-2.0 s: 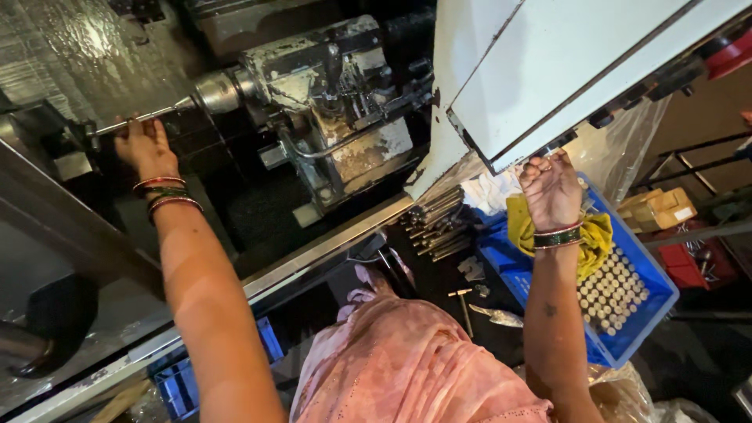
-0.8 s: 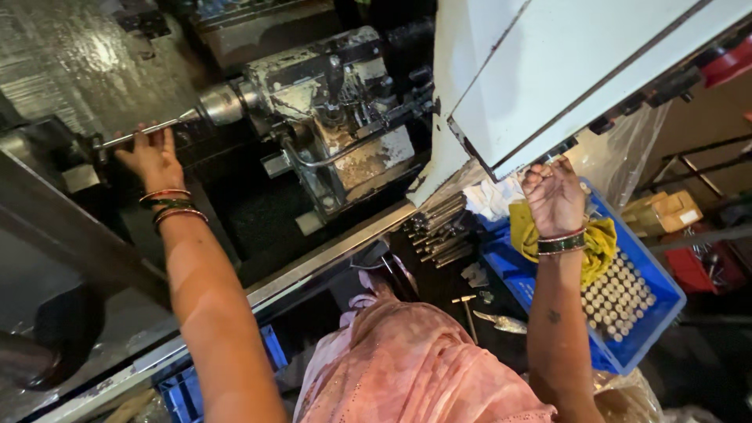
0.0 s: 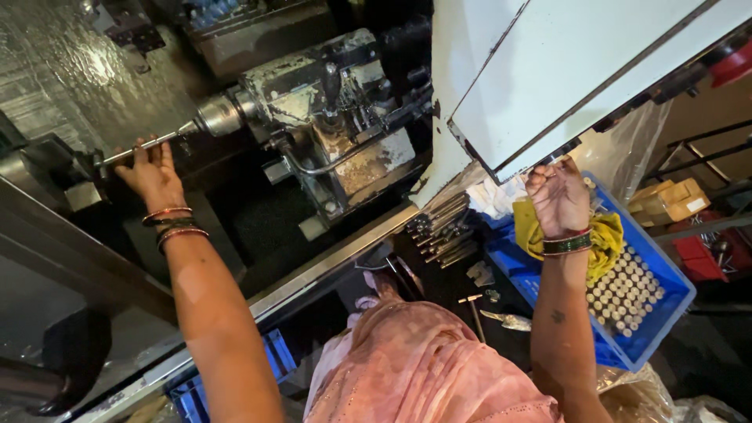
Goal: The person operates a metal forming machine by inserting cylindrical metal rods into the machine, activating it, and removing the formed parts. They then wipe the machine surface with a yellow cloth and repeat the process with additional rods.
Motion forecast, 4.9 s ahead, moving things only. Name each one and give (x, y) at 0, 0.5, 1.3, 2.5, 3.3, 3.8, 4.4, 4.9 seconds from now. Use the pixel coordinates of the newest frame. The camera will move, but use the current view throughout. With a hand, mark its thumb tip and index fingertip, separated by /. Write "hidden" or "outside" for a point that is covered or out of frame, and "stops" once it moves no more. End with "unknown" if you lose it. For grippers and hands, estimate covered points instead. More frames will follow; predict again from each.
machined steel rod: (141, 147) (149, 154) (405, 257) (447, 288) stops
steel rod with drive clamp: (477, 320) (477, 320) (477, 320) (461, 243) (156, 184) (131, 161) (130, 160) (137, 159)
small metal drive clamp: (99, 166) (106, 167) (422, 255) (467, 299) stops
left hand: (130, 126)/(98, 124) (152, 130)/(121, 131) (428, 255)/(447, 246) (482, 287)/(481, 272) (186, 159)/(163, 162) (151, 130)/(127, 134) (141, 127)/(138, 143) (144, 119)/(125, 113)
right hand: (562, 166)/(561, 162) (576, 167)/(567, 163) (569, 181)/(564, 173) (490, 277)/(497, 251) (582, 180)/(561, 179) (576, 175)/(557, 177) (581, 177)/(558, 176) (574, 174)/(564, 178)

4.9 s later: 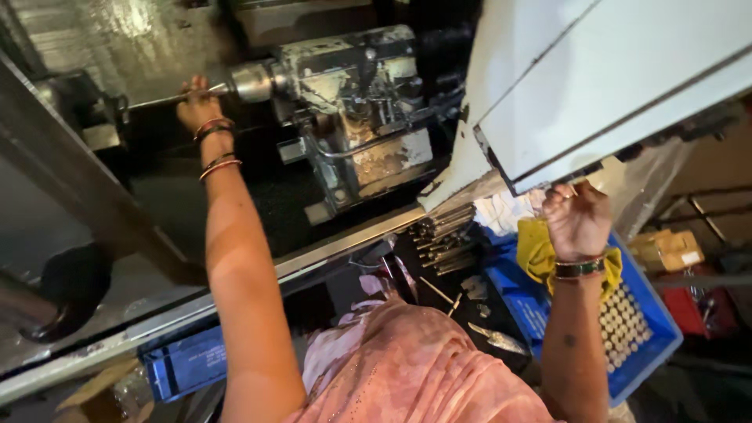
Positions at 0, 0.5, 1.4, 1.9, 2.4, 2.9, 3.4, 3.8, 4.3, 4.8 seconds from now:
machined steel rod: (437, 290) (437, 290) (437, 290) (437, 290) (437, 290) (437, 290) (437, 290) (437, 290) (461, 271) (480, 272)
steel rod with drive clamp: (167, 100) (188, 97) (175, 102) (205, 110) (205, 110) hidden hidden hidden hidden hidden
sliding machine door with blue window: (65, 223) (65, 223) (65, 223) (104, 227) (140, 231) (203, 203) (355, 192) (391, 233) stops
left hand: (183, 59)/(166, 50) (200, 58)/(195, 51) (186, 59)/(192, 52) (212, 221)/(128, 187) (184, 252)/(102, 250) (374, 211)/(331, 193) (531, 164)/(509, 124) (482, 206)/(490, 188) (488, 284)/(481, 271) (456, 291)/(459, 279)
right hand: (589, 186)/(579, 188) (597, 186)/(583, 183) (607, 192)/(584, 187) (590, 198)/(596, 184) (616, 203)/(605, 191) (618, 204)/(610, 195) (477, 278)/(476, 275) (468, 305)/(461, 292) (487, 284)/(481, 274) (490, 271)/(487, 265)

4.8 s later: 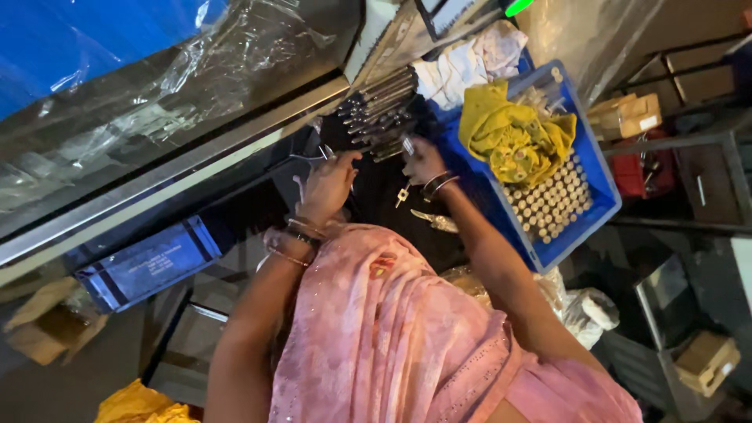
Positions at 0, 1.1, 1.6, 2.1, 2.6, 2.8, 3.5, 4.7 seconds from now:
machined steel rod: (408, 147) (410, 224) stops
small metal drive clamp: (402, 195) (402, 195) (402, 195) (402, 195) (369, 177) (365, 176) (382, 181) (393, 157)
dark steel rod: hidden hidden hidden (399, 143) (374, 174) (373, 174) (397, 183) (401, 163)
left hand: (355, 170)/(357, 155) (357, 167)/(358, 151) (351, 174)/(353, 163) (355, 183)/(354, 174) (382, 180)/(357, 166) (385, 185)/(362, 173) (334, 136)/(348, 155) (414, 151)/(407, 174)
right hand: (401, 142)/(399, 135) (375, 181)/(382, 178) (399, 152)/(392, 138) (395, 155)/(394, 149) (381, 180)/(376, 163) (384, 181)/(375, 164) (396, 175)/(392, 178) (403, 167)/(383, 153)

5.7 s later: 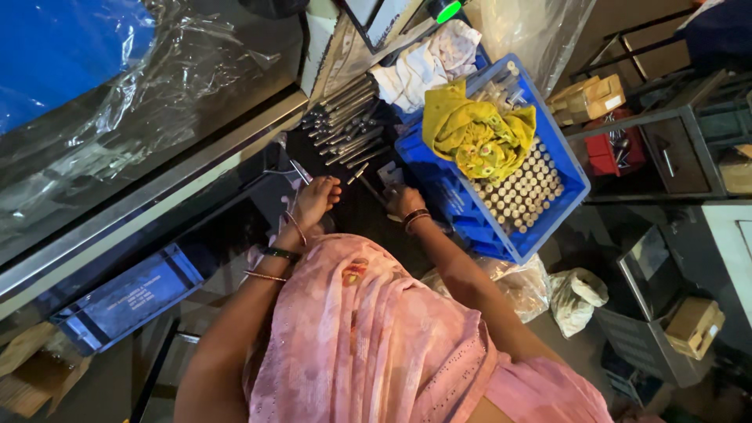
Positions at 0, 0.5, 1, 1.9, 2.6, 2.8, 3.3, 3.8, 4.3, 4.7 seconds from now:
machined steel rod: (385, 200) (388, 181) (361, 189) (341, 177) (330, 187) (337, 189) (363, 181) (380, 167) stops
flat metal snap gauge: (390, 175) (377, 180) (337, 177) (307, 176) (313, 190) (321, 189) (353, 176) (380, 177) (383, 180) (386, 182)
left hand: (333, 169)/(343, 175) (340, 173)/(341, 170) (327, 171)/(335, 176) (292, 154)/(307, 179) (305, 161)/(317, 191) (313, 162)/(330, 186) (343, 148)/(344, 178) (277, 149)/(279, 172) (302, 166)/(312, 168) (318, 165)/(323, 169)
right hand: (384, 193)/(387, 185) (375, 169)/(371, 177) (351, 170)/(344, 165) (325, 189)/(337, 181) (329, 191)/(327, 200) (332, 191)/(333, 200) (349, 193)/(361, 189) (368, 168)/(375, 168) (370, 185)/(375, 174) (365, 172)/(377, 168)

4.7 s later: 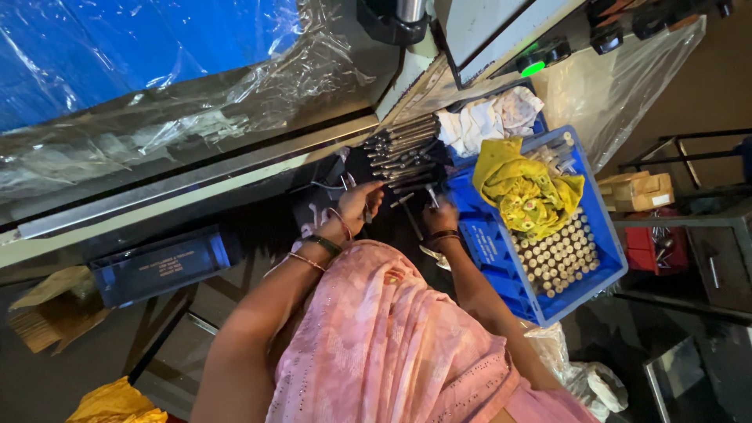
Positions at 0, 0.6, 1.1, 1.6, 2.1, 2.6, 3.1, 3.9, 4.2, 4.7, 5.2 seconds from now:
machined steel rod: (432, 196) (373, 183) (418, 173) (447, 182) (428, 181) (402, 181) (398, 184) (429, 203) (452, 193) (445, 199) (412, 187)
notched metal snap gauge: hidden (368, 191) (372, 180) (382, 185) (390, 193) (399, 199) (397, 196) (392, 194) (381, 195) (377, 209) (388, 195)
left hand: (383, 176)/(387, 180) (371, 175)/(381, 186) (376, 178)/(377, 183) (382, 177)/(384, 189) (388, 186)/(389, 185) (391, 184)/(403, 197) (411, 215)/(404, 175) (392, 173)/(386, 195) (381, 170)/(391, 177) (381, 169)/(384, 185) (389, 180)/(394, 200)
right hand: (419, 194)/(431, 193) (368, 205)/(373, 181) (428, 178)/(423, 164) (456, 176)/(453, 170) (411, 182)/(408, 181) (381, 215)/(398, 185) (383, 200)/(392, 191) (412, 197)/(417, 205) (439, 199)/(446, 195) (434, 202)/(442, 203) (396, 200)/(402, 192)

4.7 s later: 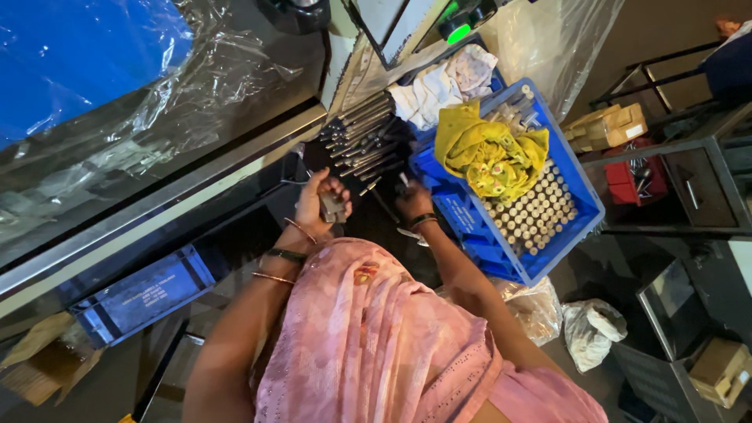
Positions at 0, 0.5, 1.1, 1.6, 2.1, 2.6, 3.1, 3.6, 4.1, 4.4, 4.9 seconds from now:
machined steel rod: (404, 181) (362, 179) (356, 174) (351, 170) (336, 181) (388, 180) (393, 190) (380, 153) (336, 174) (317, 185) (316, 183)
notched metal snap gauge: (331, 208) (341, 190) (346, 186) (337, 185) (342, 194) (323, 197) (312, 206) (323, 219) (312, 208) stops
left hand: (327, 165)/(333, 181) (338, 175)/(349, 193) (341, 174)/(354, 186) (323, 171)/(343, 183) (332, 182)/(350, 189) (313, 167)/(318, 194) (297, 180)/(315, 175) (321, 181)/(329, 187) (303, 174)/(317, 183) stops
right hand: (394, 186)/(402, 186) (348, 196)/(353, 186) (375, 217)/(377, 215) (339, 211)/(347, 158) (329, 212)/(335, 171) (361, 183)/(372, 186) (394, 195)/(392, 186) (355, 175)/(370, 161) (341, 186)/(337, 168) (334, 191)/(324, 178) (330, 188)/(318, 175)

